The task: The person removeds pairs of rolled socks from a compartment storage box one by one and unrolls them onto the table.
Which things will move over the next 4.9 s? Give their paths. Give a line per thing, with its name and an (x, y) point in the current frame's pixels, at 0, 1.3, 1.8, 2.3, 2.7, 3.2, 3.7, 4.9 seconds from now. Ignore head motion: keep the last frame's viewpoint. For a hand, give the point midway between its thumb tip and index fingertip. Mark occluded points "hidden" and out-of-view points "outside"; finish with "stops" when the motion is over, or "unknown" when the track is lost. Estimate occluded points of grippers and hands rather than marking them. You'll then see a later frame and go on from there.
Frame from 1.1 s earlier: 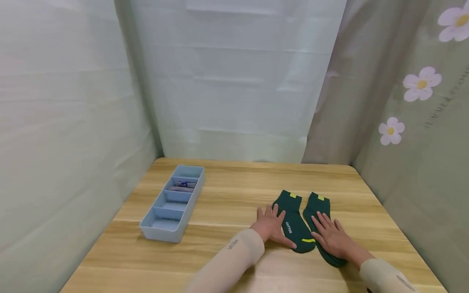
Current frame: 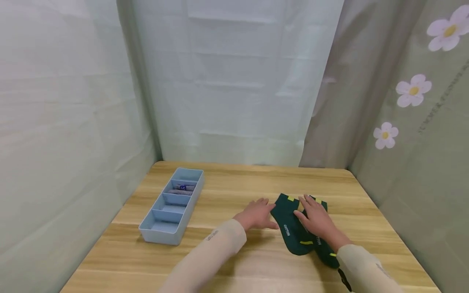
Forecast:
left hand: (269, 216) (185, 179) (173, 184) (173, 187) (172, 189) (172, 191) stops
right hand: (290, 205) (209, 216) (173, 223) (166, 228) stops

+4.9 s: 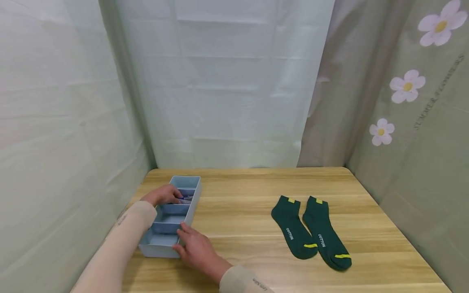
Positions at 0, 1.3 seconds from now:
pair of gray socks with blue trim: (186, 198) (195, 183)
left hand: (173, 202) (186, 180)
right hand: (167, 239) (199, 211)

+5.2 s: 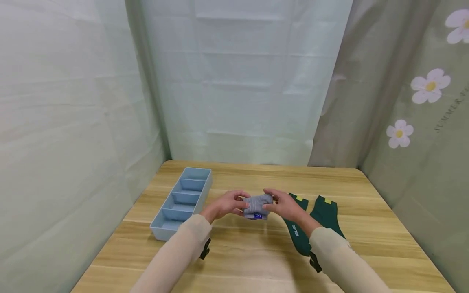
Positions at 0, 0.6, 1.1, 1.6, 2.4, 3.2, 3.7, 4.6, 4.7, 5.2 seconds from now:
pair of gray socks with blue trim: (257, 206) (261, 224) (261, 231) (259, 231) (258, 229) (261, 227) (260, 226) (261, 223) stops
left hand: (242, 202) (246, 219) (246, 227) (246, 224) (248, 225) (248, 221) (247, 216) (248, 213) (248, 211) (249, 208)
right hand: (255, 197) (259, 216) (259, 224) (256, 225) (254, 234) (254, 243) (253, 244) (253, 243) (253, 243) (251, 238)

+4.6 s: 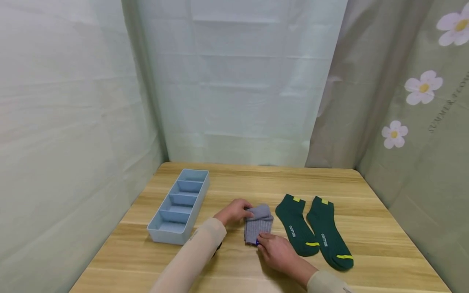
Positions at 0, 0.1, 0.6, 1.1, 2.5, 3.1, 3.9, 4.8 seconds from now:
pair of gray socks with blue trim: (259, 224) (259, 223) (258, 221) (258, 221) (258, 217) stops
left hand: (246, 214) (246, 212) (246, 209) (245, 209) (244, 201) (238, 193) (239, 191) (246, 198)

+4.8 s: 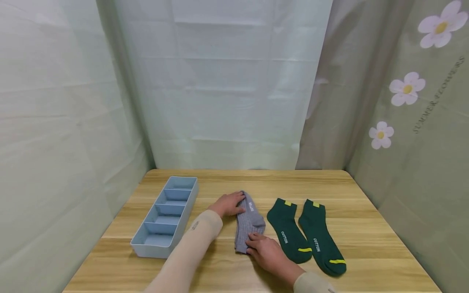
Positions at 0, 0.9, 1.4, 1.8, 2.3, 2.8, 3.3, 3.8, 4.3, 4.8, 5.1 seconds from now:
pair of gray socks with blue trim: (250, 221) (242, 220) (236, 216) (234, 212) (235, 212) (236, 212) (236, 212) (235, 216) (234, 220) (238, 224) (241, 224)
left hand: (237, 203) (220, 207) (211, 212) (206, 219) (203, 214) (204, 218) (204, 227) (210, 239) (210, 234) (223, 244) (229, 248)
right hand: (238, 248) (238, 245) (246, 234) (248, 225) (239, 226) (239, 229) (243, 223) (245, 219) (235, 220) (238, 221) (240, 220)

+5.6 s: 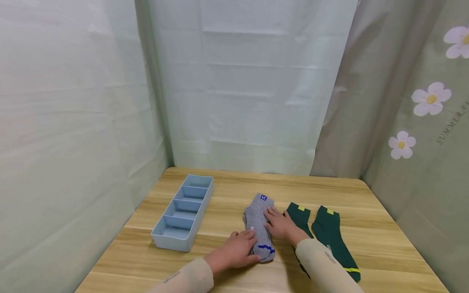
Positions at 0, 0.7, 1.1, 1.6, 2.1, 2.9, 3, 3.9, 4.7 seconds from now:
left hand: (251, 250) (253, 246) (243, 227) (236, 211) (240, 213) (233, 210) (234, 211) (226, 209) (235, 226)

